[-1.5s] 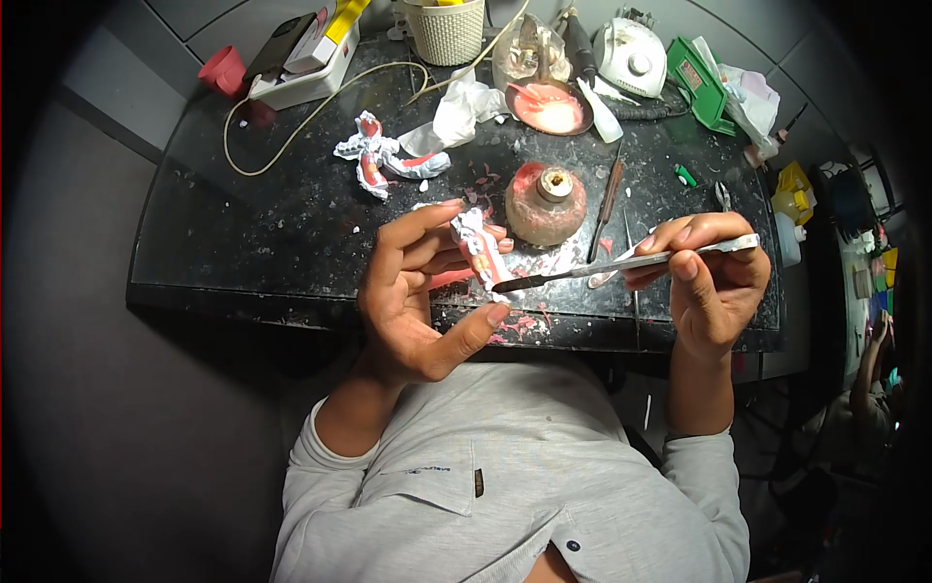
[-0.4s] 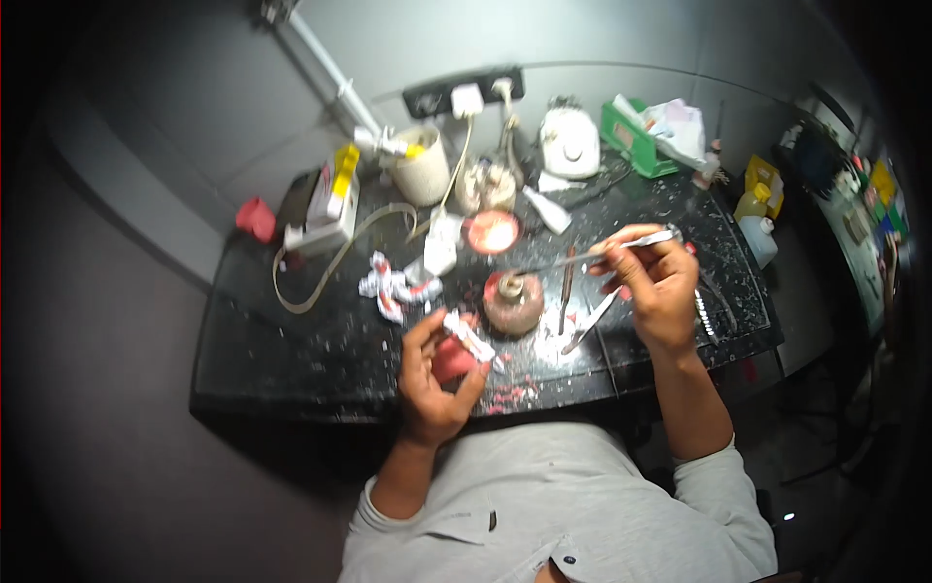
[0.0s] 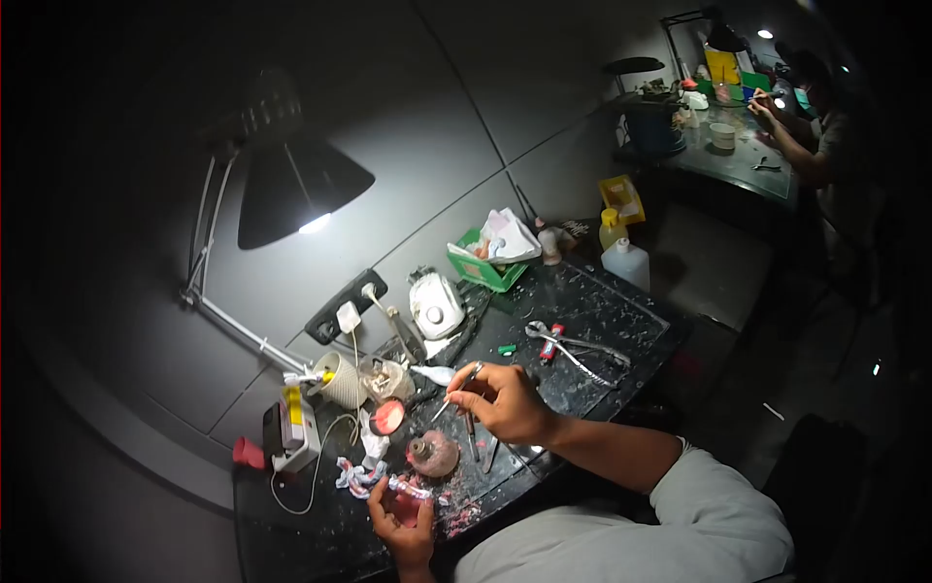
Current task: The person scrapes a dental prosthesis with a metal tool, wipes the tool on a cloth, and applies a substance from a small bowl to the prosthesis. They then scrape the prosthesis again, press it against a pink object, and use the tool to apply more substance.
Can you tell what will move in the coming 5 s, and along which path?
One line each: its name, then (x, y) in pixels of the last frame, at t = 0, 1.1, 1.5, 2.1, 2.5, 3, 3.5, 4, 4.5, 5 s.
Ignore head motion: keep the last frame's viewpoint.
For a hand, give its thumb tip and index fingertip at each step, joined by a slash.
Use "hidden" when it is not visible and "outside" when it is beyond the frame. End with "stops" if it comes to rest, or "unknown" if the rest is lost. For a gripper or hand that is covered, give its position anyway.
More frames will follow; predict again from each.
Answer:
white dental cast with pink wax and teeth: (409, 490) (385, 493) (387, 491) (388, 488) (365, 483) (371, 471) (359, 470) (358, 474) (374, 463) (391, 458)
long metal wax knife: (456, 394) (452, 399) (446, 404) (448, 404) (484, 392) (501, 392) (468, 436) (472, 447) (477, 456) (477, 456)
left hand: (430, 498)/(386, 474) (407, 495)/(366, 476) (410, 493)/(367, 475) (400, 494)/(362, 473) (369, 492)/(348, 471) (369, 480)/(352, 462) (363, 475)/(349, 466) (365, 483)/(353, 471) (376, 468)/(370, 461) (393, 460)/(388, 455)
right hand: (456, 394)/(454, 390) (455, 392)/(451, 390) (450, 400)/(446, 394) (449, 400)/(445, 394) (489, 387)/(484, 385) (507, 389)/(500, 381) (485, 432)/(469, 422) (469, 456)/(461, 448) (476, 461)/(473, 457) (482, 460)/(477, 458)

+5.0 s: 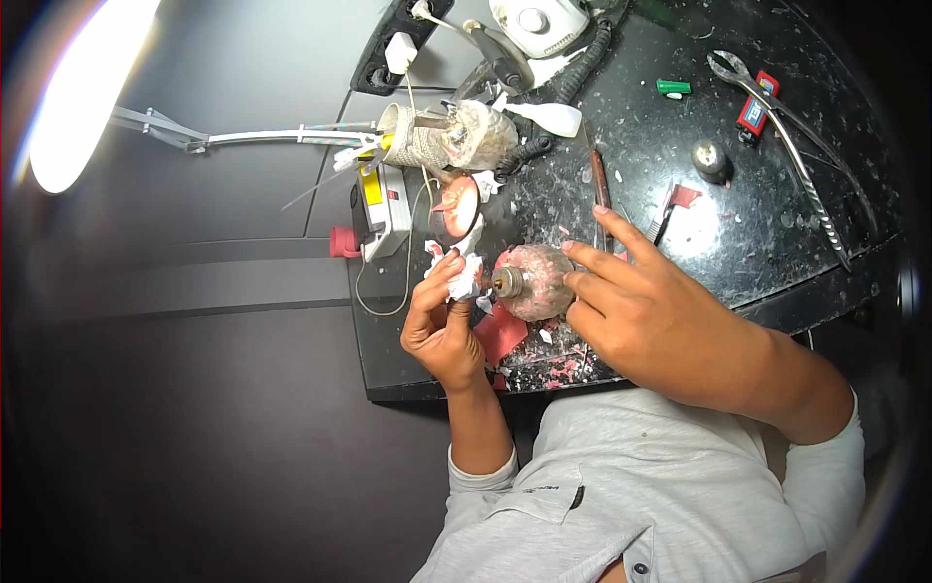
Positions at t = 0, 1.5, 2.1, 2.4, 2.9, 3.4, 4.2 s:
white dental cast with pink wax and teeth: (465, 278) (460, 290) (466, 296) (460, 316) (443, 328) (448, 322) (473, 295)
left hand: (469, 281)/(459, 275) (465, 296)/(453, 286) (475, 298)/(463, 288) (466, 316)/(457, 311) (432, 345)/(444, 336) (435, 340)/(444, 328) (451, 304)/(461, 294)

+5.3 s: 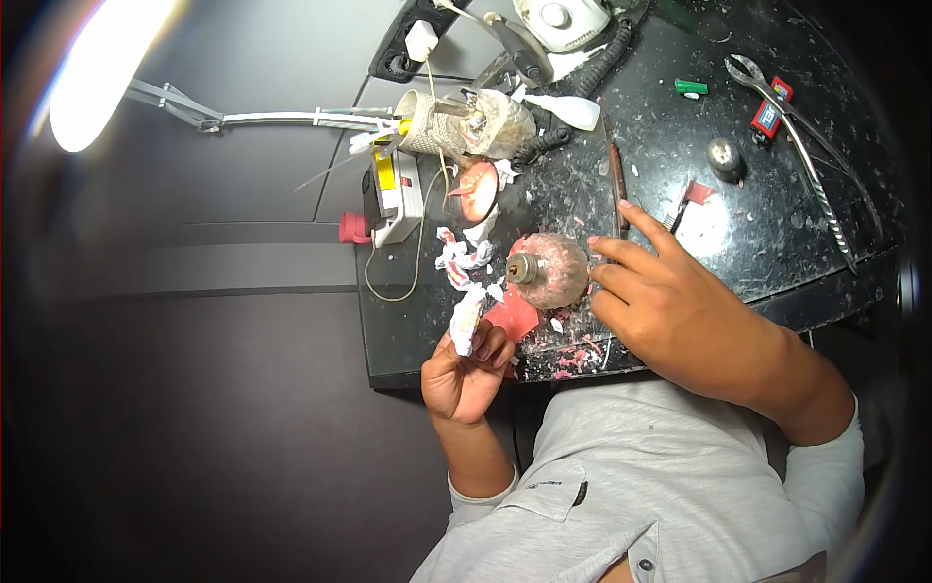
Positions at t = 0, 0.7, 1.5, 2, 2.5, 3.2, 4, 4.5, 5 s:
white dental cast with pink wax and teeth: (467, 318) (488, 288) (467, 282) (470, 274) (479, 287) (463, 316) (403, 358) (421, 368) (425, 374)
left hand: (452, 332)/(468, 315) (459, 303)/(473, 289) (455, 297)/(454, 290) (479, 280)/(466, 276) (488, 288)/(475, 286) (454, 335)/(453, 326) (411, 376)/(391, 345) (423, 389)/(405, 354) (430, 393)/(410, 360)
right hand: (624, 312)/(618, 300) (628, 313)/(620, 302) (627, 312)/(620, 300) (629, 314)/(622, 303) (628, 314)/(621, 303) (620, 312)/(608, 300) (595, 295)/(573, 292) (600, 296)/(574, 293) unknown

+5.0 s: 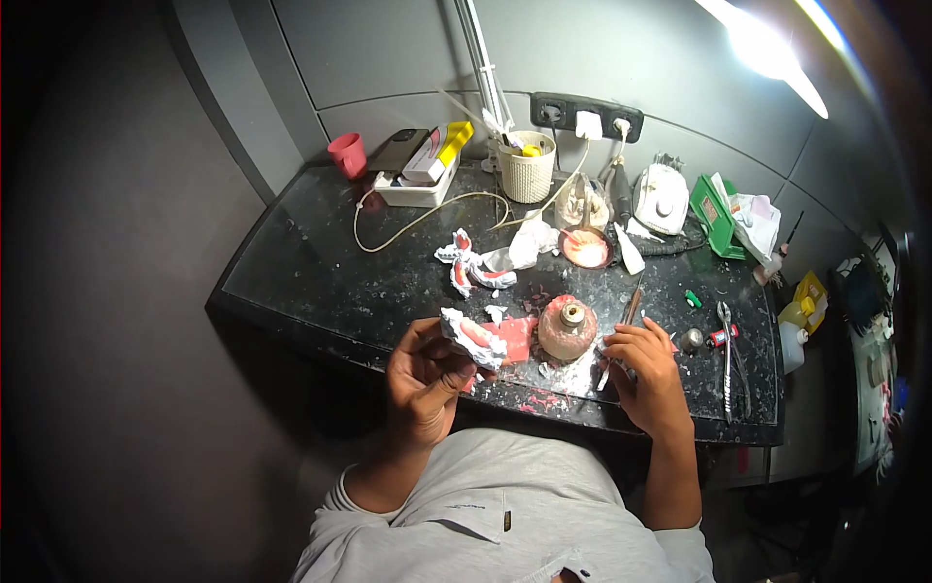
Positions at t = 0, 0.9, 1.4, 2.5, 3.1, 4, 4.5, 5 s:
white dental cast with pink wax and teeth: (473, 338) (538, 287) (552, 288) (544, 364) (563, 379) (560, 378) (555, 377) (551, 367)
left hand: (468, 360)/(456, 315) (531, 300)/(524, 269) (543, 301)/(547, 272) (539, 384)/(552, 337) (542, 395)/(564, 355) (535, 396)/(560, 357) (533, 391)/(558, 359) (535, 379)/(540, 367)

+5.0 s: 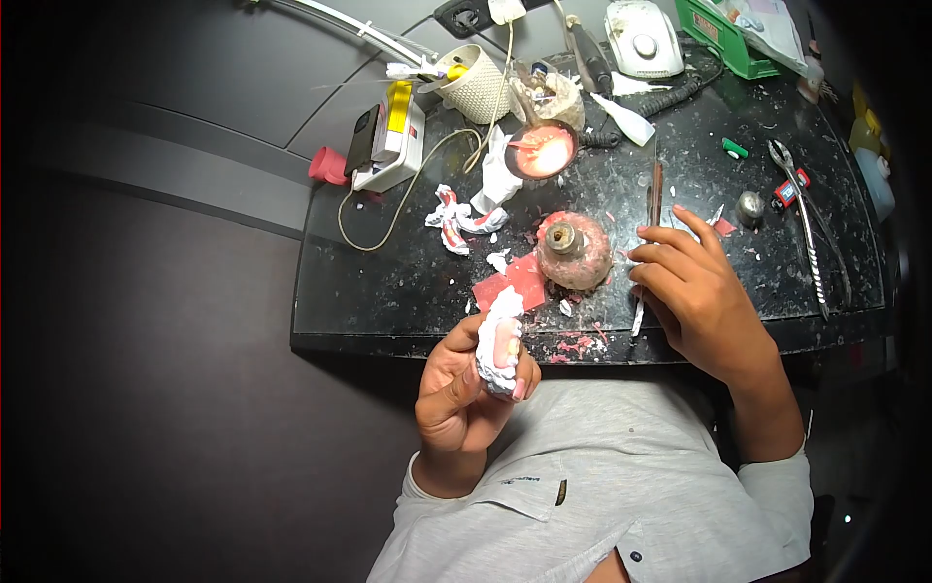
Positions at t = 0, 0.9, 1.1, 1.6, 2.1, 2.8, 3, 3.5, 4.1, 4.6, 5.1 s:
white dental cast with pink wax and teeth: (501, 343) (483, 284) (478, 277) (487, 278) stops
long metal wax knife: (645, 277) (688, 123) (626, 90) (622, 112) (623, 118) stops
left hand: (467, 370)/(494, 343) (471, 311)/(493, 262) (468, 301)/(486, 248) (480, 306)/(476, 238) (483, 307)/(477, 238) (489, 314)/(480, 243) stops

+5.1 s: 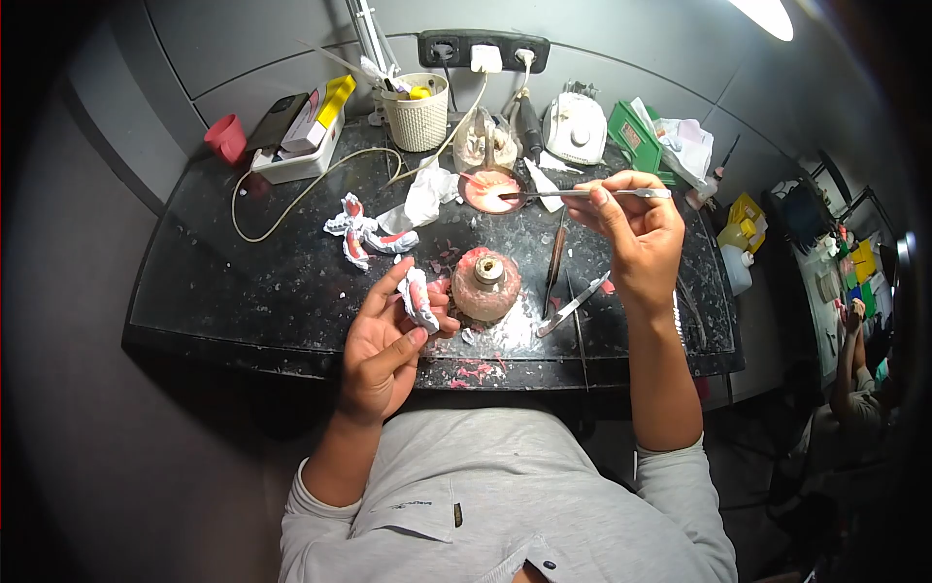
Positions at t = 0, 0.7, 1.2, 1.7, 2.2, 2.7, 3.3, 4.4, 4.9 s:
white dental cast with pink wax and teeth: (419, 299) (421, 300) (423, 306) (421, 308) (394, 292) (404, 287) (443, 334) stops
long metal wax knife: (584, 192) (584, 230) (590, 235) (596, 236) (601, 237) (601, 195) (573, 319) (558, 323) (598, 243)
right hand: (601, 188)/(606, 179) (605, 218)/(606, 209) (604, 224)/(603, 216) (608, 230)/(610, 221) (611, 229)/(615, 221) (608, 200)/(614, 185) (603, 311)/(624, 294) (574, 320)/(591, 309) (621, 237)/(628, 220)

